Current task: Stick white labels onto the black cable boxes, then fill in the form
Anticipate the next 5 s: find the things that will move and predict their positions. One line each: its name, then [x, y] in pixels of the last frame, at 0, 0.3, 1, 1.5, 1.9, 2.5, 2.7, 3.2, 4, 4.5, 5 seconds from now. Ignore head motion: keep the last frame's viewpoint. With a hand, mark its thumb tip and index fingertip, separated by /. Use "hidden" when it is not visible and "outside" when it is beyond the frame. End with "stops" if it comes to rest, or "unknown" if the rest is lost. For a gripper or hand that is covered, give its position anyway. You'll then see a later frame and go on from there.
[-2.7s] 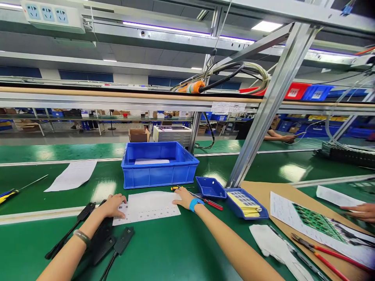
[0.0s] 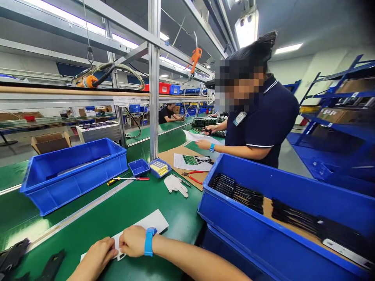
white label backing sheet: [132, 237] [126, 242] [128, 240] [128, 238] [127, 239] [129, 238] [129, 239] [127, 226] [96, 213] stops
black cable box: [52, 267] [52, 267] [52, 267] [52, 267] [52, 267] [52, 267] [52, 267] [52, 267] outside [94, 247] [108, 244]
white label: hidden hidden hidden hidden hidden hidden hidden hidden [146, 204] [113, 227] [109, 243]
left hand: [118, 248]/[112, 258] [123, 243]/[120, 250] [134, 240]/[132, 240] [141, 232]/[136, 237] [140, 232]/[136, 239] [118, 240]/[115, 245] [107, 251]/[105, 250] [93, 248]/[89, 228] outside [104, 246]/[106, 245] [116, 258]/[114, 242]
right hand: [122, 250]/[121, 248] [126, 243]/[128, 241] [141, 233]/[142, 233] [152, 230]/[150, 227] [156, 225]/[155, 222] [157, 221]/[156, 220] [159, 222]/[157, 221] [159, 205]/[160, 204] [152, 196]/[153, 196] [119, 213]/[120, 217] [111, 235]/[114, 233]

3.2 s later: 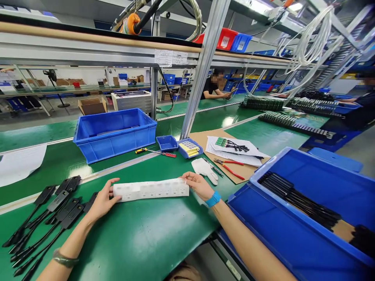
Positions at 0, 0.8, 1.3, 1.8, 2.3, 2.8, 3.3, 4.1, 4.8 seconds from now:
white label backing sheet: [151, 190] [126, 172] stops
black cable box: [91, 202] [94, 208] [123, 196] [133, 197] [133, 197] [134, 197] [132, 197] [145, 184] [175, 171]
white label: hidden [170, 176] [137, 186] [133, 196] [134, 197] [135, 197] [132, 198] [145, 184] [175, 170]
left hand: [122, 196]/[119, 181] [98, 213]/[94, 206] [131, 198]/[132, 197] [140, 209]/[138, 197] [140, 207]/[139, 197] [140, 207]/[140, 198] [133, 201]/[136, 198] [136, 195]/[136, 185] [126, 192]/[125, 182]
right hand: [183, 180]/[184, 179] [177, 170]/[177, 171] [144, 176]/[145, 180] [137, 191]/[139, 191] [137, 192]/[139, 192] [138, 192]/[140, 192] [135, 200]/[136, 189] [151, 193]/[146, 176] [148, 161]/[147, 162]

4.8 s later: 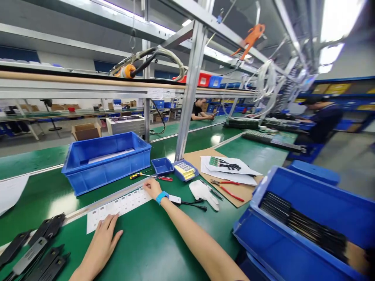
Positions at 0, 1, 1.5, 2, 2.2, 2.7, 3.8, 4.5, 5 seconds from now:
black cable box: [53, 269] hidden hidden [137, 219] [137, 223] [139, 226] [136, 226] [136, 221] [173, 207]
white label: hidden [143, 200] [146, 203] [148, 206] [142, 218] [140, 228] [137, 226] [136, 221] [173, 206]
right hand: [145, 186]/[145, 187] [145, 196]/[146, 199] unknown

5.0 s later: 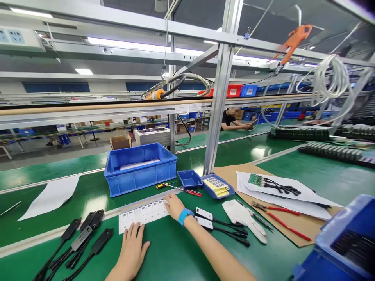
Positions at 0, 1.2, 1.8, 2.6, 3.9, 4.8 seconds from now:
black cable box: [102, 240] [161, 240] [164, 244] [165, 244] [196, 225] [202, 229]
white label: hidden [166, 234] [164, 240] [165, 241] [196, 226] [202, 228]
left hand: [146, 240]/[143, 225] [165, 254]/[162, 241] [167, 256]/[165, 244] [169, 255]/[165, 246] [153, 245]/[149, 227] [83, 231]/[83, 227]
right hand: [168, 204]/[164, 201] [167, 225]/[171, 229] [164, 232]/[168, 235] [165, 232]/[168, 235] [203, 231]/[192, 214] [174, 210]/[174, 213]

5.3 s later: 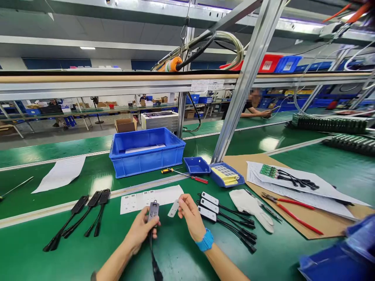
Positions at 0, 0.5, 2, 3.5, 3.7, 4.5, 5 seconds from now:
black cable box: [154, 213] [169, 223] [167, 223] [204, 216] stops
black cable box: [104, 197] [104, 197] [104, 197] [104, 197] [104, 197] [141, 203] [167, 221]
white label: [174, 208] [169, 222] [167, 223] [204, 215] stops
white label: hidden hidden hidden hidden [155, 197] [171, 206] [170, 219]
left hand: [158, 214]/[155, 210] [172, 239]/[169, 218] [167, 226]/[168, 218] [145, 218]/[144, 208] [143, 215]/[142, 205] [144, 205]/[143, 202] [169, 236]/[164, 219]
right hand: [179, 198]/[179, 202] [169, 211]/[170, 214] [166, 217]/[166, 207] [155, 192]/[154, 190] [161, 193]/[160, 195] [178, 200]/[177, 202] [170, 209]/[170, 211]

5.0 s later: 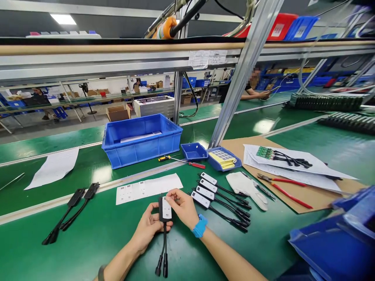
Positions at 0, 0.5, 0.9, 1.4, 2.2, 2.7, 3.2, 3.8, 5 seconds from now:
black cable box: [165, 208] [166, 210] [166, 212] [168, 212] [163, 212] [157, 208] [192, 203] [198, 207] [198, 207]
black cable box: [91, 190] [91, 190] [91, 190] [91, 190] [91, 190] [91, 190] [91, 190] [91, 190] [155, 205]
white label: [167, 208] [167, 210] [167, 212] [168, 213] [163, 212] [157, 208] [176, 207] [198, 206] [198, 206]
white label: hidden hidden hidden hidden hidden hidden hidden [143, 189] [166, 202]
left hand: [167, 223]/[162, 207] [167, 223]/[163, 208] [169, 221]/[164, 209] [170, 219]/[165, 210] [160, 214]/[159, 210] [159, 207]/[156, 205] [140, 207]/[144, 199] [131, 203]/[132, 195] [161, 214]/[158, 206]
right hand: [167, 197]/[167, 199] [167, 198]/[167, 200] [166, 201]/[166, 202] [167, 201]/[168, 203] [160, 214]/[161, 198] [160, 208]/[155, 200] [191, 204]/[178, 189] [148, 184]/[147, 187] [170, 191]/[170, 194]

